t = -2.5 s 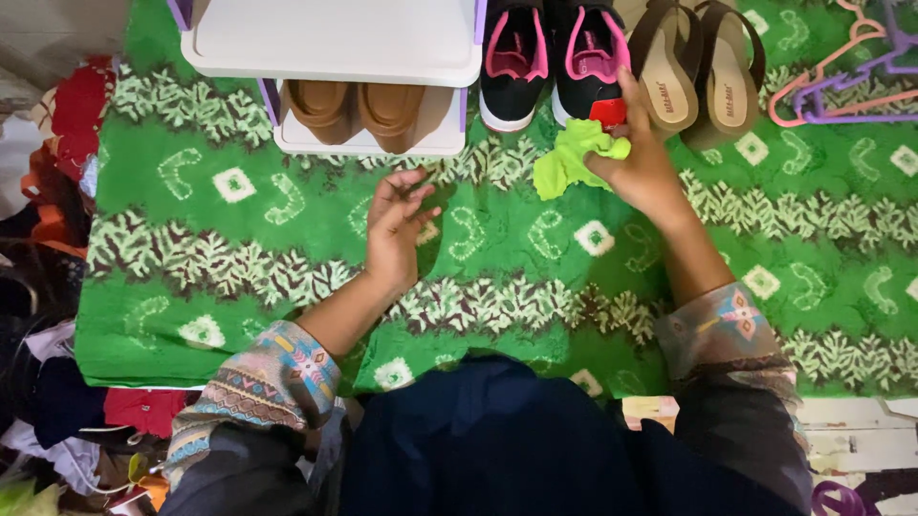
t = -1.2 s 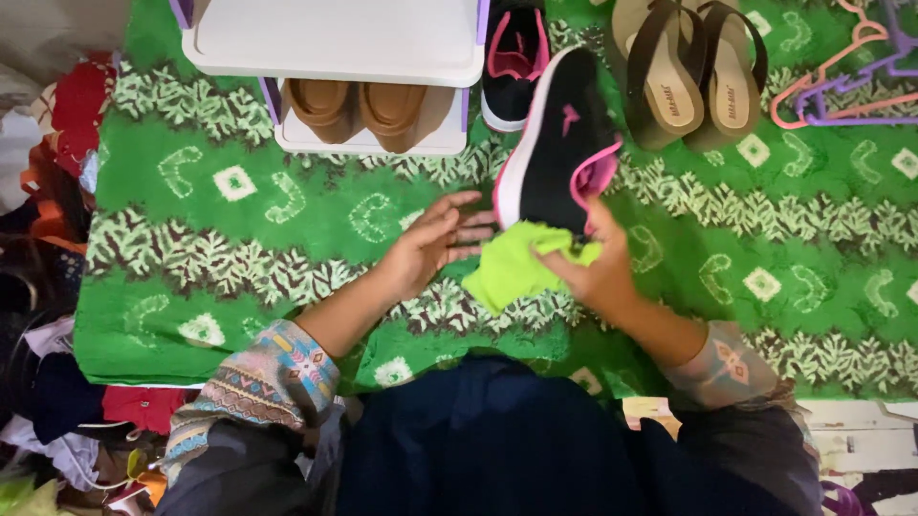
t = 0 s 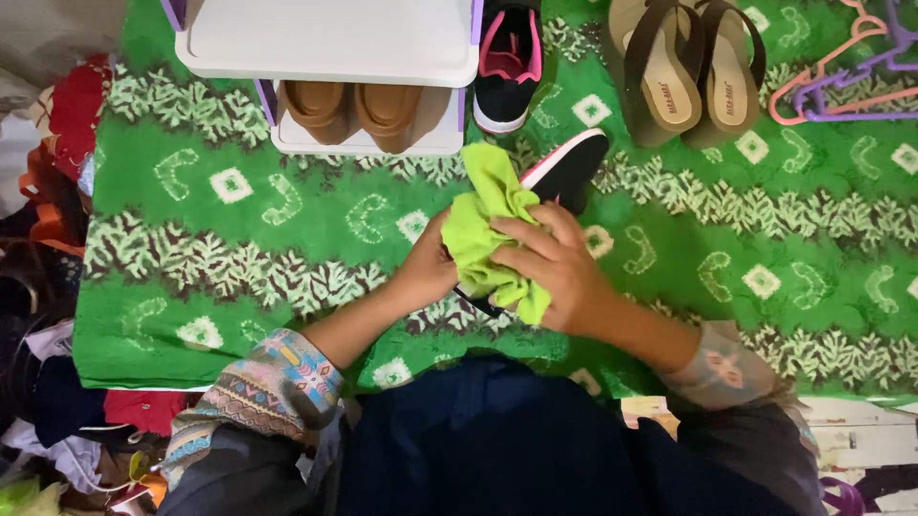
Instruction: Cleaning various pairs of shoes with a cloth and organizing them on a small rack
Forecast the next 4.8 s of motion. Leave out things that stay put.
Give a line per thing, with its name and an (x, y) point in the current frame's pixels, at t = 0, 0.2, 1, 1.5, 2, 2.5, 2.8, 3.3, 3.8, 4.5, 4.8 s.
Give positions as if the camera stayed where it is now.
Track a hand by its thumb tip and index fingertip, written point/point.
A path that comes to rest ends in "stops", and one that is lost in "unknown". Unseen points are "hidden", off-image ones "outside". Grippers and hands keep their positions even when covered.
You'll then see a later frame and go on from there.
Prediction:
lime green cleaning cloth: (491, 226) (502, 202) (496, 239) (584, 128) (589, 157) (553, 228) (479, 288) (500, 265) (509, 248) (523, 251) (606, 176)
black and pink sneaker with red tag: (552, 193) (520, 245) (530, 211) (521, 219) (514, 183) (510, 180) (510, 193) (510, 187) (502, 187) (506, 184) (504, 178)
left hand: (485, 255)/(481, 211) (490, 256)/(485, 208) (481, 251)/(479, 209) (477, 234)/(477, 206) (449, 212)/(484, 210) (445, 214)/(497, 228) (449, 223)/(493, 242) (448, 217)/(494, 235) (432, 217)/(486, 236) (422, 205)/(481, 237) (416, 202)/(478, 236)
right hand: (504, 290)/(510, 253) (518, 250)/(520, 222) (514, 284)/(498, 229) (588, 161)/(600, 128) (584, 178)/(597, 147) (526, 259)/(542, 218) (504, 311)/(501, 274) (509, 279)/(518, 251) (525, 261)/(520, 234) (525, 260)/(538, 236) (590, 196)/(603, 179)

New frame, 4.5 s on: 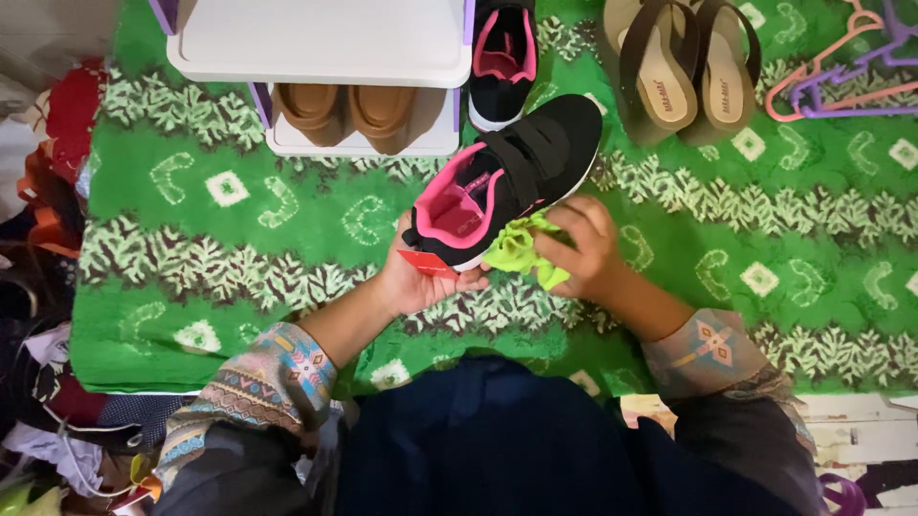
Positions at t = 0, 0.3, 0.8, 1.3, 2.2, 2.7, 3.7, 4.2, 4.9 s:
lime green cleaning cloth: (522, 248) (605, 172) (617, 146) (618, 138) (583, 234) (546, 194) stops
black and pink sneaker with red tag: (505, 181) (503, 175) (512, 200) (512, 214) (518, 183) (396, 113) outside (401, 5) (401, 19)
left hand: (421, 203)/(480, 235) (414, 200)/(477, 234) (435, 215)/(468, 204) (445, 223)/(470, 214) (418, 227)/(454, 205) (343, 189)/(409, 205) outside (411, 48)/outside (507, 152)/(519, 120)
right hand: (524, 257)/(537, 233) (589, 192)/(603, 175) (617, 166)/(632, 137) (618, 155)/(627, 133) (593, 219)/(622, 183) (564, 175)/(569, 166) (561, 176)/(564, 174) stops

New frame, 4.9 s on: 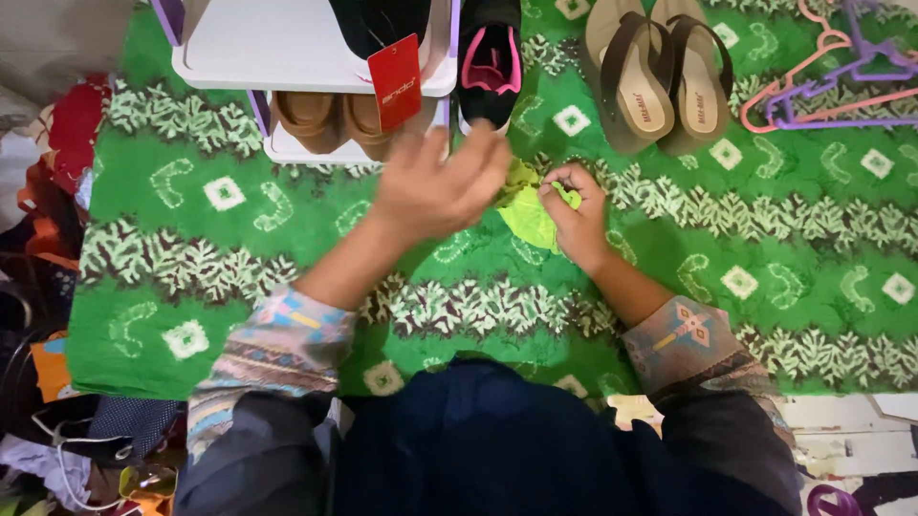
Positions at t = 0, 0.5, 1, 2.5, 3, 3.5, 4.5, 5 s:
lime green cleaning cloth: (531, 209) (501, 223) (536, 196) (542, 207) (537, 218) (537, 222) (537, 225) (534, 229)
black and pink sneaker: (489, 64) (491, 53) (515, 86) (510, 201) stops
left hand: (486, 161)/(495, 130) (514, 132)/(499, 86) (507, 156)/(481, 126) (485, 268)/(469, 242) (491, 278)/(476, 252) (491, 280)/(476, 255) (491, 283)/(477, 258) (491, 286)/(477, 263)
right hand: (544, 189)/(547, 186) (496, 249)/(503, 207) (525, 216)/(527, 196) (533, 210)/(545, 190) (514, 225)/(540, 199) (515, 228)/(541, 204) (517, 231)/(542, 207) (517, 238)/(539, 217)

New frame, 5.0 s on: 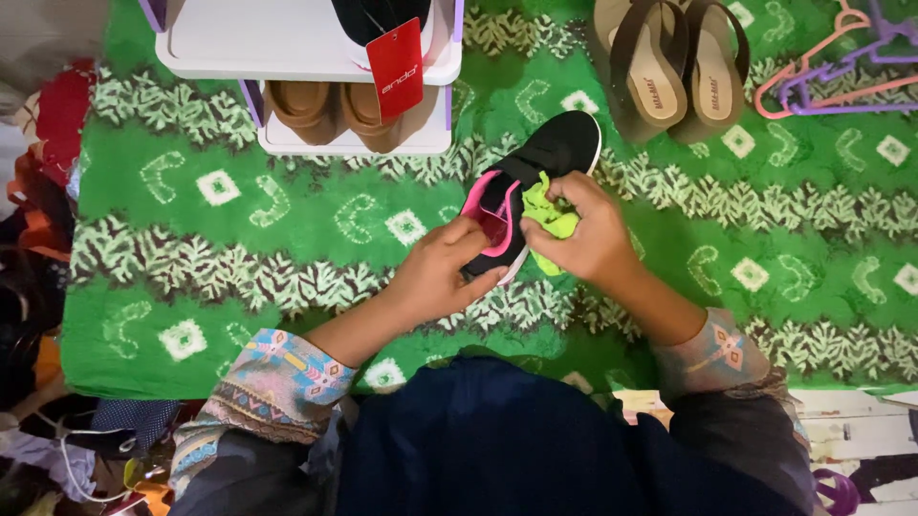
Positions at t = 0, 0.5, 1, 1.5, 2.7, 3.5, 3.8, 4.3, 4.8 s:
lime green cleaning cloth: (546, 215) (546, 218) (517, 240) (609, 146) (585, 163) (552, 177) (544, 180) stops
black and pink sneaker: (524, 186) (525, 187) (527, 183) (519, 191) (516, 218) (383, 228) (202, 163) (213, 8) outside
left hand: (501, 275)/(486, 251) (501, 277)/(488, 251) (496, 267)/(484, 240) (478, 264)/(470, 254) (494, 289)/(498, 279) (296, 278)/(260, 247) (155, 242)/(80, 238) (232, 35)/(175, 11) outside
right hand: (528, 224)/(551, 202) (525, 235)/(550, 205) (514, 241)/(527, 217) (605, 144)/(626, 141) (573, 166)/(589, 149) (543, 176)/(554, 157) stops

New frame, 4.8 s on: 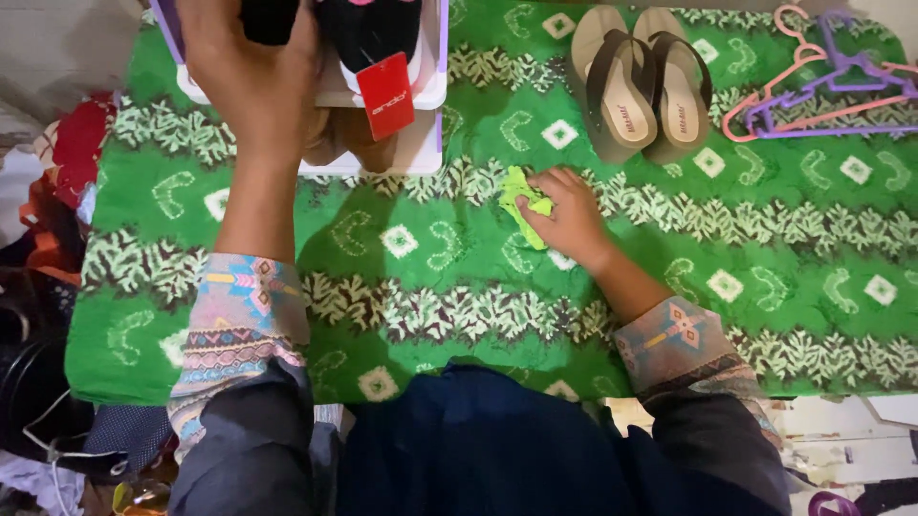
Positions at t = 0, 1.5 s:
lime green cleaning cloth: (522, 204) (564, 175)
left hand: (298, 14)/outside (490, 291)/(495, 287)
right hand: (520, 200)/(531, 184) (561, 162)/(581, 112)

